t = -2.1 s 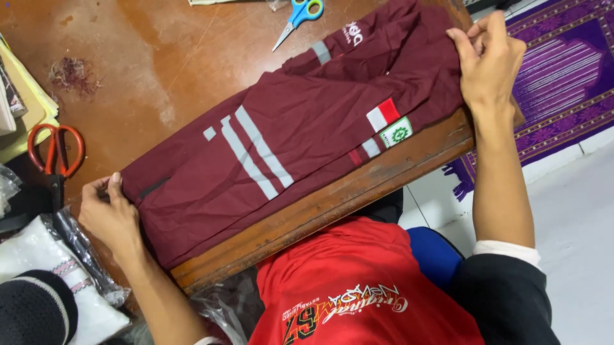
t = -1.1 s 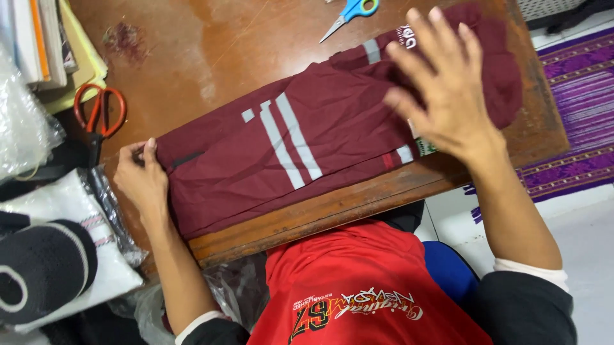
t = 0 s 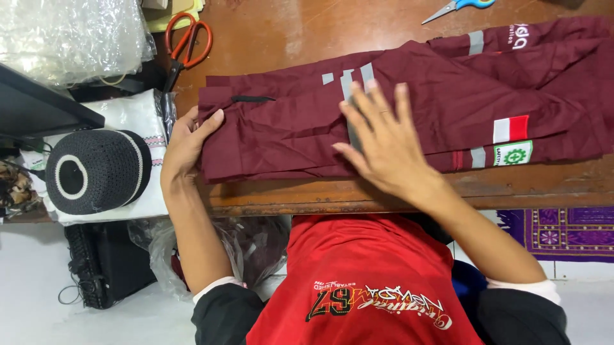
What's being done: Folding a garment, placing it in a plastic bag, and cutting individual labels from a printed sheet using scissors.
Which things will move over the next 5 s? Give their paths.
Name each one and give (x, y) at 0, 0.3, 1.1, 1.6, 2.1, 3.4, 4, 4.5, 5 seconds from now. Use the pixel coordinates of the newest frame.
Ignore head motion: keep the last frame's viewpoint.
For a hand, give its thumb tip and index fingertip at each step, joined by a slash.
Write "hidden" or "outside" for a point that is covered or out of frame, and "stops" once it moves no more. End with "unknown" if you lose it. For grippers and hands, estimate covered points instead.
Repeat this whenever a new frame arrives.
maroon jacket with reflective stripes: (408, 110) (407, 107) (493, 116) (489, 105) (479, 104) (335, 96) (336, 91) (324, 81) (315, 77)
left hand: (221, 114)/(223, 105) (214, 113)/(208, 101) (539, 2)/(507, 5) (492, 60)/(463, 15) (400, 74)/(372, 93) (284, 91)/(282, 82) (270, 28)/(261, 31) (257, 11)/(253, 19) (260, 3)/(267, 6)
right hand: (333, 148)/(342, 102) (270, 183)/(281, 123) (479, 122)/(481, 79) (584, 106)/outside (584, 114)/(610, 95) (370, 43)/(392, 18) (353, 11)/(354, 3) outside/(345, 2) (283, 18)/(289, 4)

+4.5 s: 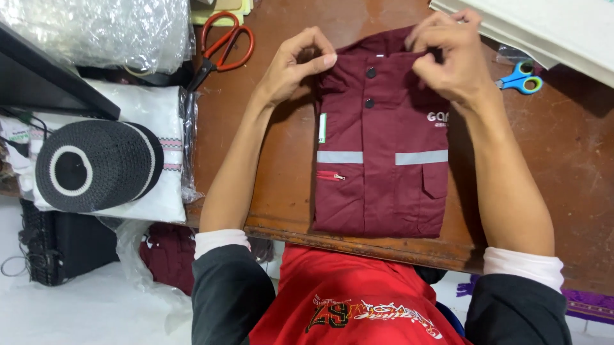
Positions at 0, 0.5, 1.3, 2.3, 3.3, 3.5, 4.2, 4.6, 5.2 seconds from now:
maroon jacket with reflective stripes: (381, 139) (375, 135) (370, 134) (377, 139) (388, 147) (390, 149) (390, 146) (388, 150) (400, 154)
left hand: (337, 60)/(327, 64) (338, 49)/(342, 51) (329, 103)/(312, 86) (339, 195)/(315, 204) (349, 172)/(334, 142) (400, 85)/(381, 64) (442, 79)/(409, 59) (421, 57)/(409, 56) (476, 79)/(462, 55)
right hand: (419, 62)/(418, 66) (357, 69)/(365, 55) (307, 76)/(320, 69) (315, 71)/(333, 47) unknown

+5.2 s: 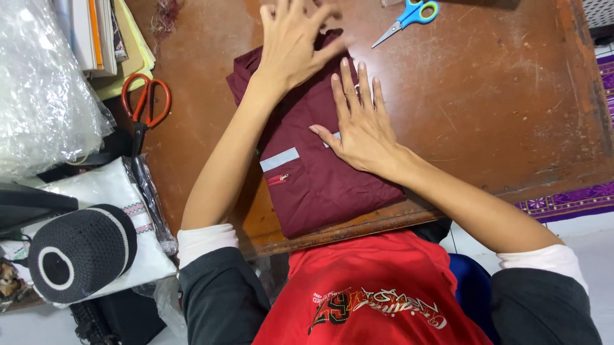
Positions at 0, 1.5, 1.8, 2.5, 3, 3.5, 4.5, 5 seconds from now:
maroon jacket with reflective stripes: (317, 134) (316, 132) (316, 130) (315, 138) (313, 131) (336, 128) (362, 114) (348, 128)
left hand: (346, 36)/(328, 18) (303, 85)/(309, 67) (303, 84)/(310, 67) (324, 191)/(310, 152) (286, 152)/(266, 152) (334, 76)/(306, 83) (372, 54)/(356, 43) (47, 37)/(7, 34)
right hand: (312, 127)/(334, 73) (277, 223)/(251, 192) (291, 267)/(264, 221) (327, 202)/(326, 153) (350, 167)/(366, 131) (328, 204)/(327, 177) outside unknown

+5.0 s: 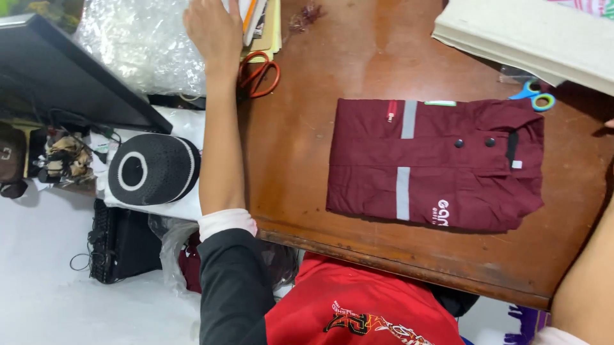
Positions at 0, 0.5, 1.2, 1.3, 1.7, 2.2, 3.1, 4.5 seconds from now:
clear plastic bag: hidden (326, 68) (414, 153) (409, 158) (398, 148) (366, 152) (355, 145) (346, 152)
left hand: outside (359, 104)/(362, 94) (321, 120)/(309, 126) (317, 118)/(304, 139) (301, 153)/(297, 148) (296, 187)/(300, 176) (322, 208)/(320, 193) (286, 190)/(292, 183)

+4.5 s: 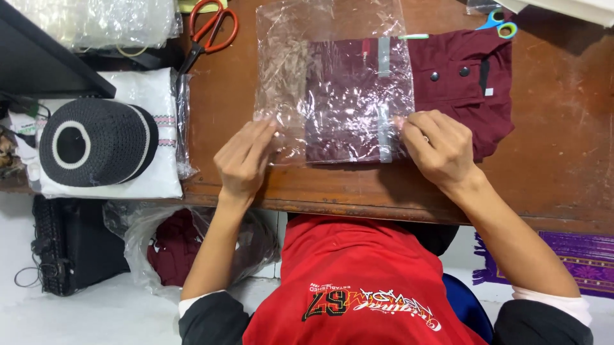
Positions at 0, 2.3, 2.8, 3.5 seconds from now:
maroon jacket with reflective stripes: (408, 98) (408, 98) (409, 102) (397, 129)
clear plastic bag: (333, 81) (370, 69) (346, 83) (297, 88)
left hand: (271, 133)/(276, 126) (337, 108)/(341, 86) (283, 151)/(288, 149) (253, 132)/(259, 131)
right hand: (399, 122)/(408, 135) outside (481, 81)/(498, 69) (439, 146)/(444, 119)

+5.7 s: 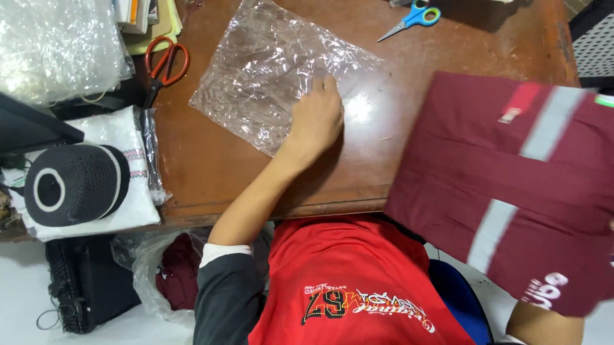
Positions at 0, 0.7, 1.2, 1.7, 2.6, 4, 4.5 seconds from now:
maroon jacket with reflective stripes: hidden hidden (421, 173) (399, 151) (403, 143) (377, 144) (378, 143)
clear plastic bag: (286, 81) (271, 80) (261, 80) (272, 82) (279, 98) (275, 94) (276, 88)
left hand: (335, 108)/(329, 96) (308, 91)/(299, 86) (303, 112)/(314, 92) (297, 135)/(331, 95) (294, 183)/(294, 163) (301, 181)/(290, 181) (286, 167)/(279, 162)

